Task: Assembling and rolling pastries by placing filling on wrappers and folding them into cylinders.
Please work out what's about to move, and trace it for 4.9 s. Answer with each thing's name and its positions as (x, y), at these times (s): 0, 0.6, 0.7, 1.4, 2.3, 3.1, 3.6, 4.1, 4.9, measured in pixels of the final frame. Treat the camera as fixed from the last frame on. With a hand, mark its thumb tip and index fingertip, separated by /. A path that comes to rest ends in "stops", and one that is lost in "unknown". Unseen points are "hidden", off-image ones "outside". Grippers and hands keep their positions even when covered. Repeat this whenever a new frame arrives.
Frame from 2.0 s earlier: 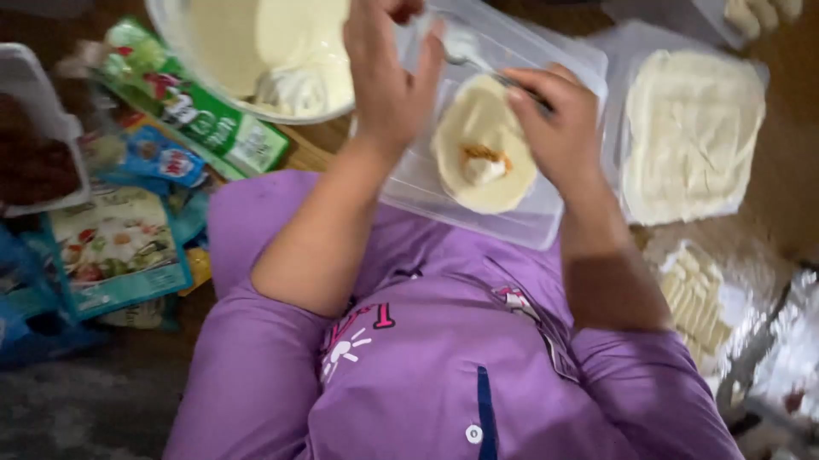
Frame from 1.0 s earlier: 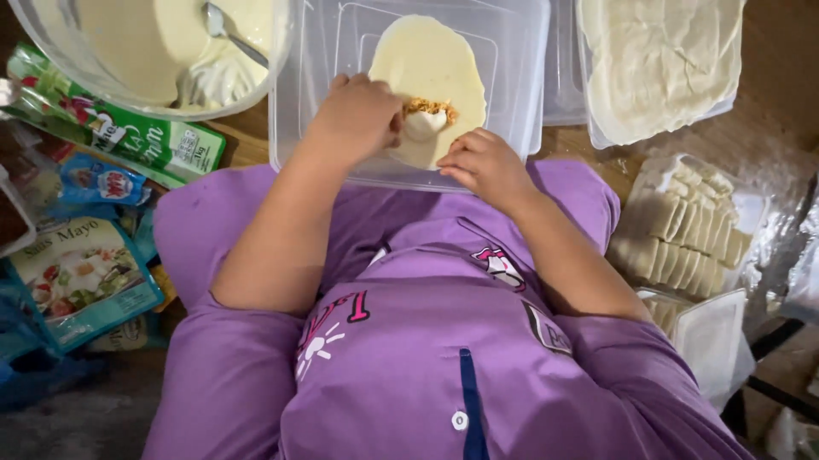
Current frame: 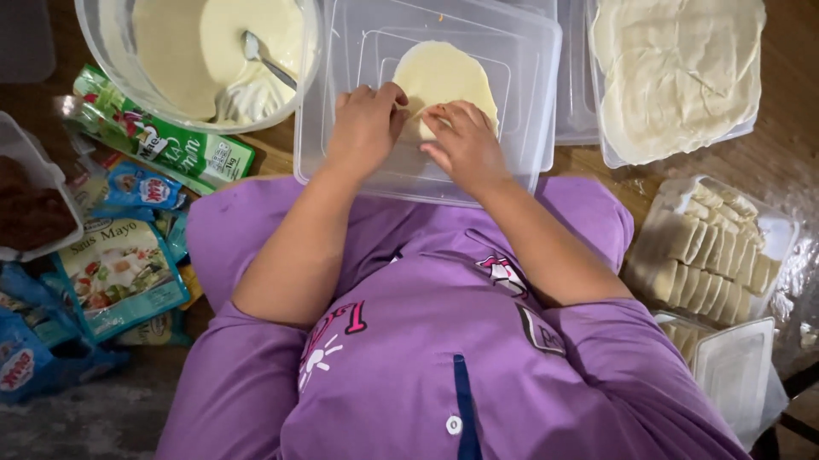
pale pastry wrapper: (442, 89) (442, 106) (441, 107) (463, 114) (469, 112) (469, 112) (477, 103) (493, 91) (497, 99)
left hand: (401, 112)/(400, 104) (387, 117)/(377, 109) (386, 118)/(376, 110) (429, 134)/(430, 115) (428, 138)/(435, 124) (433, 169)/(434, 144) (445, 130)/(437, 115) (447, 96)/(448, 78) (456, 122)/(452, 96)
right hand: (424, 147)/(424, 115) (420, 160)/(417, 135) (419, 161)/(417, 137) (480, 165)/(485, 138) (469, 159)/(461, 155) (451, 169)/(451, 147) (475, 134)/(479, 130) (496, 112)/(495, 104) (496, 124)/(497, 100)

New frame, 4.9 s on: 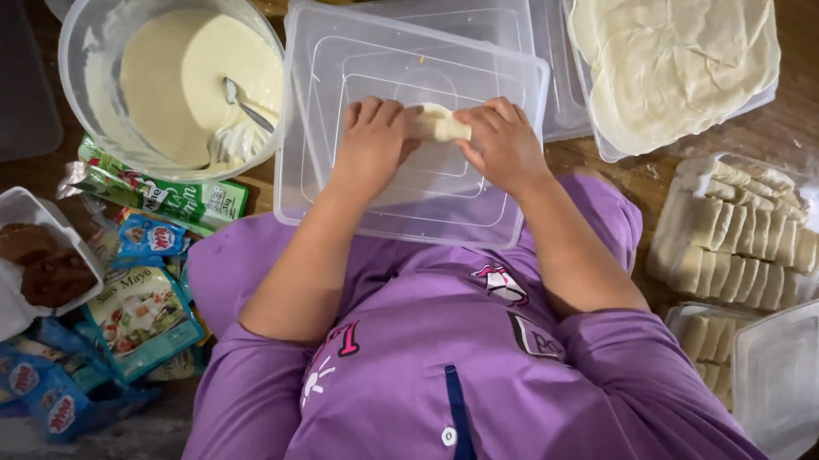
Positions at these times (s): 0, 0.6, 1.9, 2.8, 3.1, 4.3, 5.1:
pale pastry wrapper: (438, 124) (451, 122) (817, 306) hidden hidden hidden hidden
pale pastry wrapper: hidden hidden hidden hidden (725, 82) (424, 197) (384, 145)
clear rectangular plastic lid: (412, 125) (412, 125) (404, 130) (392, 125) stops
left hand: (418, 144)/(410, 120) (436, 154)/(442, 104) (450, 257)/(466, 233) (318, 191)/(299, 175) (319, 190)/(306, 174) (378, 218)/(382, 208) (360, 241)/(363, 221)
right hand: (459, 139)/(455, 117) (438, 138)/(449, 104) (792, 310)/(799, 304) (773, 75)/(817, 68) (768, 43)/(786, 35) (417, 188)/(412, 195) (402, 239)/(399, 211)

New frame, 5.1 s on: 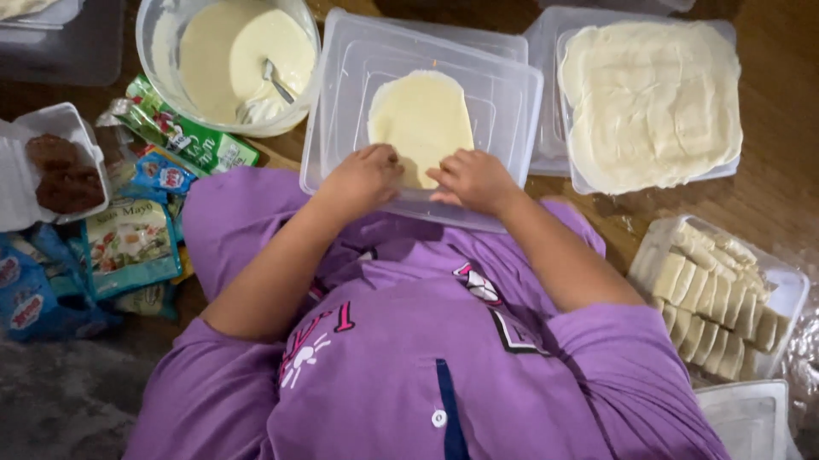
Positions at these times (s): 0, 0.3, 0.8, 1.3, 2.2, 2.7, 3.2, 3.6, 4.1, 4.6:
pale pastry wrapper: (420, 125) (430, 125) (450, 121) stops
clear rectangular plastic lid: (422, 120) (422, 120) (465, 127) (448, 121) stops
clump of orange shredded filling: hidden hidden hidden outside (464, 88) (454, 131) (444, 136) (443, 135) (434, 128) hidden
left hand: (393, 193)/(399, 175) (417, 101)/(416, 77) (390, 42)/(390, 18) (391, 42)/(390, 23) (396, 75)/(394, 61) (436, 144)/(434, 122) (431, 124)/(428, 107) (414, 127)/(409, 108) (416, 126)/(411, 114) (336, 86)/(315, 64)
right hand: (432, 196)/(433, 171) (452, 130)/(462, 104) outside outside (466, 91)/(459, 82) (467, 139)/(457, 123) (503, 65)/(506, 50) (467, 36)/(464, 19) (443, 135)/(440, 121) (254, 92)/(256, 83)

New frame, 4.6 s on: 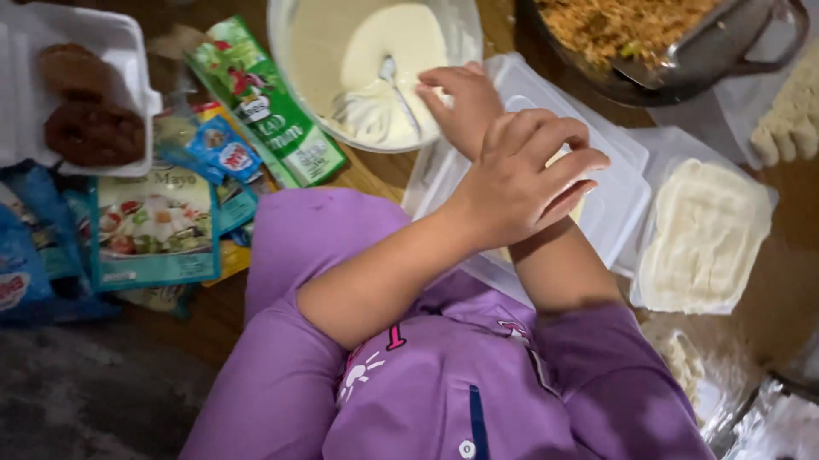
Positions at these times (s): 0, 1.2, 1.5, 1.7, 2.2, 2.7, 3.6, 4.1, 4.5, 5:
metal spoon: (399, 92) (343, 88) (384, 91) (508, 177) (588, 264) (436, 87) (433, 96) stops
pale pastry wrapper: (573, 204) (573, 204) (573, 204) (573, 204) (573, 204) (573, 204) (535, 206) (552, 208) stops
left hand: (587, 178)/(600, 156) (553, 128)/(559, 106) (550, 135)/(563, 111) (548, 146)/(554, 124) (535, 133)/(525, 99) (547, 155)/(548, 134) (502, 239)/(506, 229) (525, 216)/(533, 204) (521, 203)/(516, 188) (529, 212)/(521, 206)
right hand: (421, 93)/(423, 83) (359, 93)/(354, 94) (475, 131)/(434, 113) (541, 196)/(528, 189) (622, 305)/(620, 293) (494, 135)/(501, 151) (540, 267)/(543, 263) (574, 245)/(574, 234) (524, 240)/(535, 221) (521, 246)/(525, 233)

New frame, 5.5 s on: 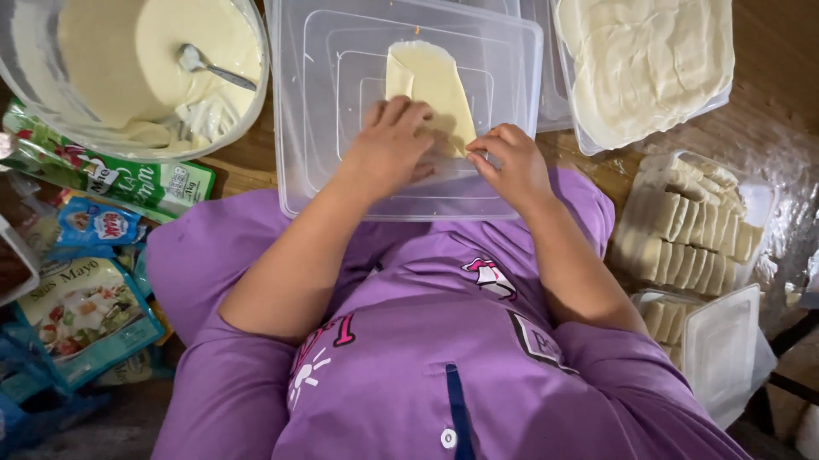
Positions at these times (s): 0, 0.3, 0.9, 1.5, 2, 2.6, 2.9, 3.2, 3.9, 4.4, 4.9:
pale pastry wrapper: (429, 96) (427, 94) (415, 101) (418, 99) (419, 85) (429, 78) (427, 72) (438, 58) (443, 141) (491, 208) (699, 247)
clear rectangular plastic lid: (409, 105) (409, 105) (409, 105) (409, 105) (409, 105) (409, 105) (409, 105) (409, 105) (409, 105) (409, 105) (452, 124)
left hand: (429, 168)/(426, 142) (437, 157)/(434, 127) (398, 139)/(403, 127) (410, 129)/(399, 115) (396, 90)/(390, 72) (409, 99)/(412, 71) (403, 91)/(400, 56) (413, 54)/(419, 33) (382, 117)/(470, 112) (442, 187)/(536, 192) (466, 223)/(478, 212)
right hand: (469, 158)/(471, 150) (466, 150)/(465, 146) (429, 161)/(427, 146) (437, 137)/(434, 124) (441, 100)/(440, 88) (443, 102)/(440, 76) (450, 93)/(445, 72) (467, 61)/(455, 53) (458, 211)/(496, 98) (495, 248)/(517, 213) (693, 252)/(697, 258)

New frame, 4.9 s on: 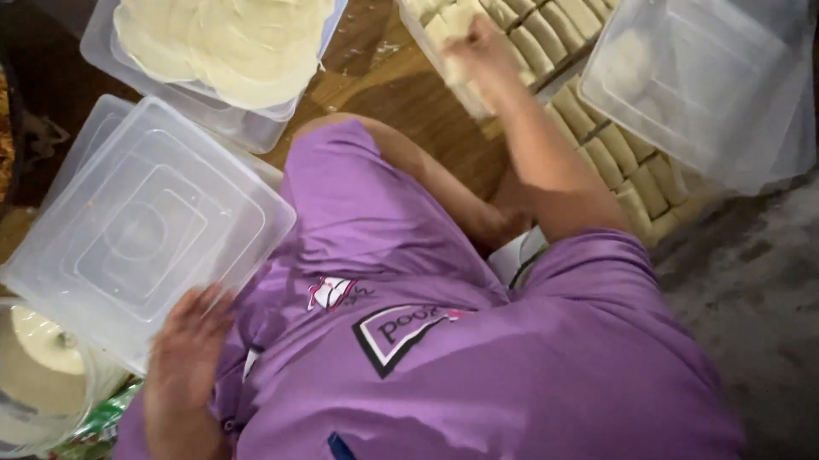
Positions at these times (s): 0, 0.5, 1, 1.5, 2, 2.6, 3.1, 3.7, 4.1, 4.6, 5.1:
pale pastry wrapper: (461, 28) (446, 1) outside stops
pale pastry wrapper: hidden hidden hidden hidden hidden (273, 56) (266, 56) (326, 149) (183, 348) (91, 350) (72, 304)
clear rectangular plastic lid: (148, 236) (85, 281) stops
plastic tray of stacked wrappers: (224, 41) (224, 41) (224, 41) (249, 5) (227, 35) (240, 54) stops
left hand: (164, 334)/(198, 293) (78, 432)/(110, 388) outside/(78, 410) outside/(51, 425) outside/(31, 431) outside/(33, 426) outside/(30, 429) (95, 377)/(93, 359) (171, 353)/(172, 349) (45, 359)/(51, 355) (110, 330)/(109, 330)
right hand: (450, 49)/(463, 47) outside outside outside (241, 41)/(272, 18) (249, 47)/(224, 38) (311, 51)/(293, 51) (283, 99)/(301, 84) (155, 319)/(166, 315) (94, 289)/(105, 289) (148, 274)/(150, 266)

